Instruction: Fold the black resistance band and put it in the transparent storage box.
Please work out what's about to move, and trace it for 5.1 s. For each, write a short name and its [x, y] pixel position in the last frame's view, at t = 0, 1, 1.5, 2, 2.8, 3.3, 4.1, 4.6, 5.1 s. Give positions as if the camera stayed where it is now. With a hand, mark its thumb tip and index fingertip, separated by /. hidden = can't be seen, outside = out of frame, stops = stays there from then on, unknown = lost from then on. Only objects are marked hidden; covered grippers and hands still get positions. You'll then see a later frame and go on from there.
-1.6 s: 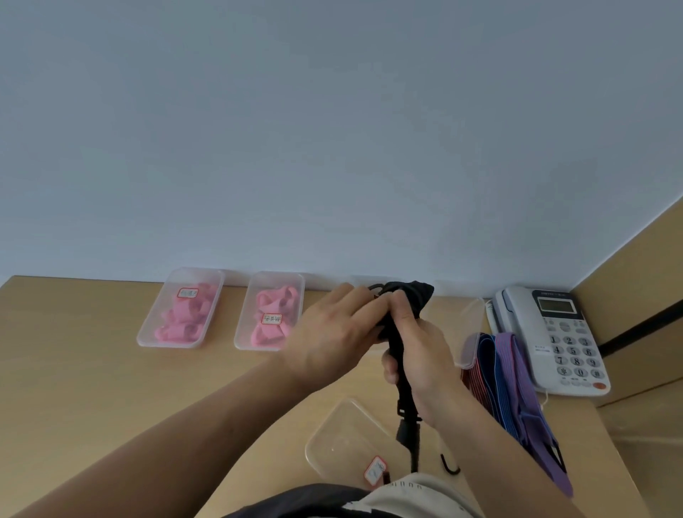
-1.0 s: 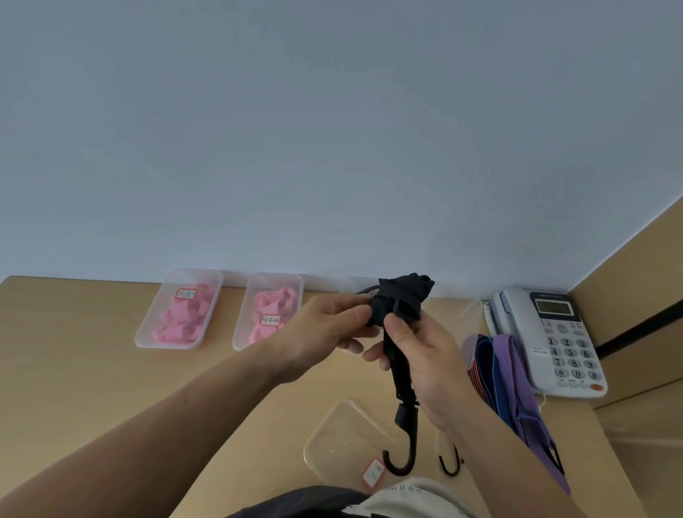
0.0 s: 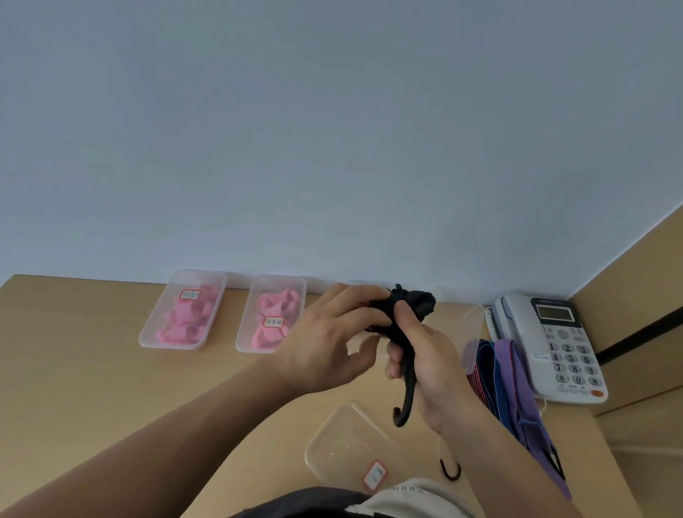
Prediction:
black resistance band with hooks: [401, 313] [362, 320] [368, 308] [370, 329] [372, 327] [370, 328] [370, 337] stops
left hand: [373, 333]/[385, 318] [358, 329]/[365, 309] [359, 313]/[372, 292] [369, 330]/[358, 322] [366, 322]/[364, 320] [354, 345]/[354, 310] [361, 338]/[357, 330] [362, 336]/[357, 320] [358, 340]/[356, 315]
right hand: [397, 302]/[374, 334] [379, 328]/[382, 311] [394, 308]/[394, 311] [341, 350]/[380, 322] [362, 344]/[372, 322] [376, 332]/[365, 320] [379, 339]/[373, 322] [379, 334]/[372, 320] [383, 342]/[381, 322]

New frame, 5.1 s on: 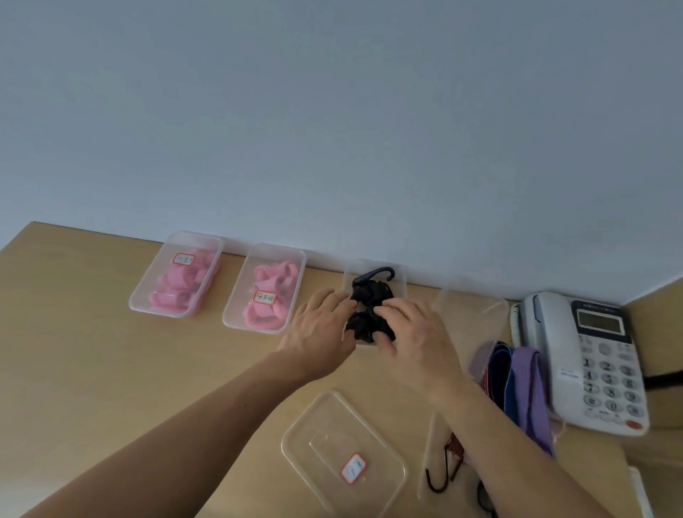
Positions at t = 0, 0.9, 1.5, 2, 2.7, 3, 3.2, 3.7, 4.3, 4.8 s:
transparent box lid with red-edged label: [344, 454] [329, 450] [329, 455] [369, 321] [376, 309] [366, 323] [362, 325] [367, 323] [366, 323] [362, 319]
left hand: [350, 330]/[354, 301] [304, 430]/[319, 396] [298, 390]/[298, 361] [341, 296]/[339, 295] [344, 288]/[348, 284] [337, 293]/[336, 299] [333, 286]/[334, 296] [378, 317]/[367, 275] [382, 328]/[373, 282] [378, 321]/[373, 280]
right hand: [378, 337]/[379, 313] [316, 478]/[358, 421] [343, 428]/[351, 432] [389, 302]/[394, 300] [393, 287]/[407, 284] [394, 297]/[400, 299] [391, 301]/[397, 303] [389, 301]/[397, 304] [393, 274]/[395, 288] [393, 303]/[390, 318]

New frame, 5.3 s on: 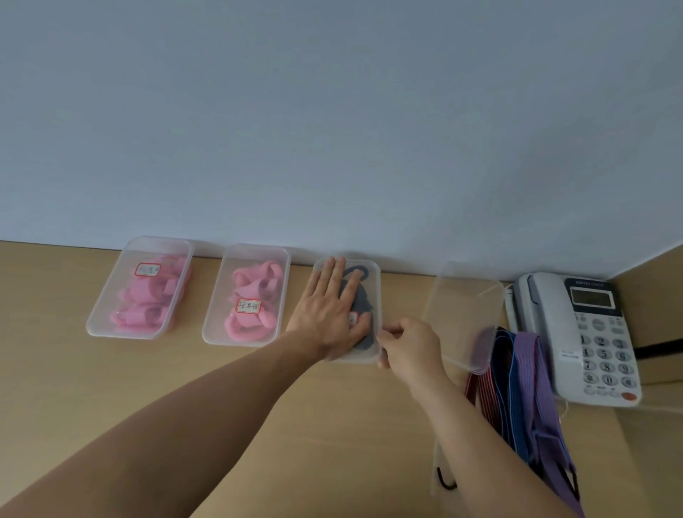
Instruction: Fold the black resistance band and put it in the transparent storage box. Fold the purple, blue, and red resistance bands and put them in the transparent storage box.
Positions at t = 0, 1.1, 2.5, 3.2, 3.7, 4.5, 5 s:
transparent box lid with red-edged label: [350, 311] [362, 310] stops
purple resistance band with hooks: [540, 406] [540, 406] [512, 367] [500, 385] [521, 346] [505, 345] [509, 327]
left hand: [368, 310]/[356, 266] [381, 332]/[363, 281] [472, 384]/[473, 366] [538, 414]/[539, 409] outside/[679, 478] [610, 366]/[585, 374] [592, 321]/[594, 326]
right hand: [382, 333]/[379, 336] [387, 355]/[391, 348] [522, 433]/[519, 428] [600, 430]/[599, 436] outside [604, 389]/[618, 372] [608, 371]/[599, 390]

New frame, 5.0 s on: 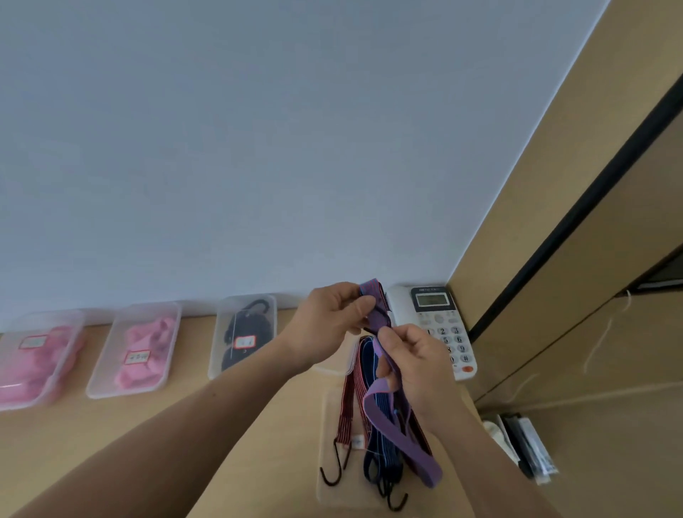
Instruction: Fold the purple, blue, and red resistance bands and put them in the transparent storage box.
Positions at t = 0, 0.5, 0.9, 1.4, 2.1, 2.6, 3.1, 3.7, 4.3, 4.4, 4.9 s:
purple resistance band with hooks: [381, 336] [405, 351] [404, 334] [403, 331] [403, 344] [418, 355] [405, 328] [411, 356] [408, 321] stops
left hand: [365, 299]/[373, 304] [398, 324]/[396, 320] [392, 315]/[386, 282] [394, 310]/[406, 318] [396, 320]/[405, 316] [404, 339]/[414, 303] [412, 316]/[406, 316] [397, 328]/[409, 314] [409, 315]/[419, 331] [410, 314]/[419, 327] [411, 324]/[403, 300]
right hand: [381, 331]/[379, 346] [410, 306]/[389, 345] [411, 320]/[400, 340] [418, 331]/[406, 355] [412, 327]/[408, 365] [421, 324]/[405, 350] [417, 332]/[405, 359] [419, 319]/[399, 360] [413, 332]/[402, 347] [411, 330]/[405, 349] [419, 329]/[412, 364]

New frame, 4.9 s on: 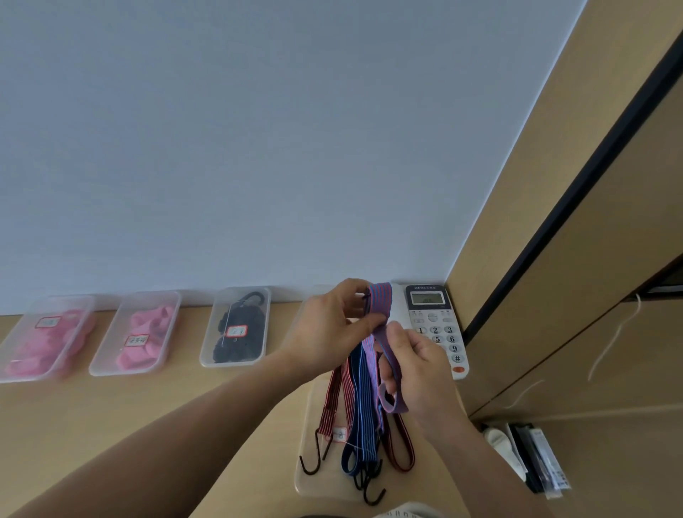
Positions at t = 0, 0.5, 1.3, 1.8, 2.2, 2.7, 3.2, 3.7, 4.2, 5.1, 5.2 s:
purple resistance band with hooks: [381, 318] [391, 350] [376, 302] [387, 331] [387, 314] [380, 303] [395, 335] [386, 306] [377, 297] [390, 315] [387, 310]
left hand: [383, 316]/[377, 293] [360, 332]/[394, 307] [368, 311]/[374, 298] [374, 317]/[384, 294] [364, 308]/[370, 269] [380, 304]/[386, 308] [384, 320]/[393, 294] [386, 305]/[392, 320] [377, 312]/[378, 282] [384, 305]/[396, 333] [391, 310]/[399, 330]
right hand: [390, 321]/[382, 357] [397, 321]/[384, 352] [378, 330]/[381, 357] [399, 306]/[382, 350] [388, 315]/[382, 337] [388, 329]/[384, 356] [409, 313]/[384, 347] [390, 326]/[380, 339] [387, 324]/[384, 354] [389, 320]/[384, 342] [387, 322]/[384, 342]

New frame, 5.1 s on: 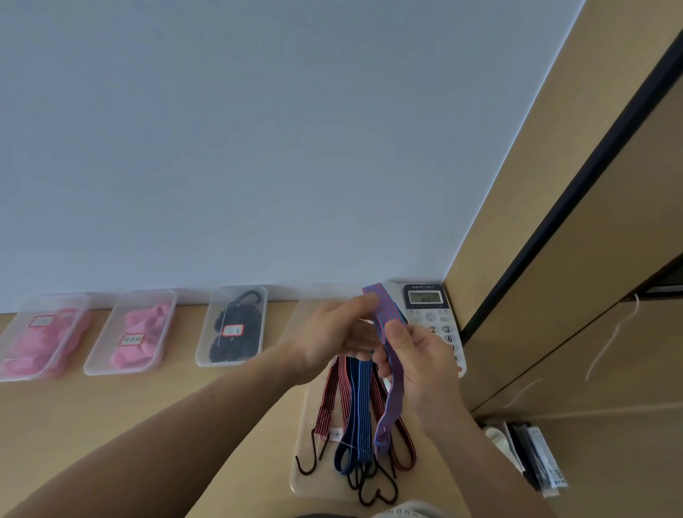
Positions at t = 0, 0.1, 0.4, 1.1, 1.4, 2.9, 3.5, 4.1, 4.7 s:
purple resistance band with hooks: [386, 315] [383, 310] [380, 296] [395, 331] [378, 308] [378, 307] [386, 301] [380, 310] [315, 307]
left hand: [380, 305]/[392, 334] [387, 311]/[395, 331] [386, 312]/[381, 282] [361, 326]/[395, 292] [381, 301]/[386, 318] [378, 300]/[385, 315] [385, 320]/[388, 278] [364, 323]/[368, 299] [306, 322]/[322, 325]
right hand: [385, 321]/[379, 342] [383, 323]/[379, 343] [390, 322]/[380, 351] [396, 317]/[379, 343] [379, 339]/[373, 336] [384, 322]/[369, 335] [396, 315]/[371, 321] [372, 312]/[400, 300] [313, 311]/[326, 300]

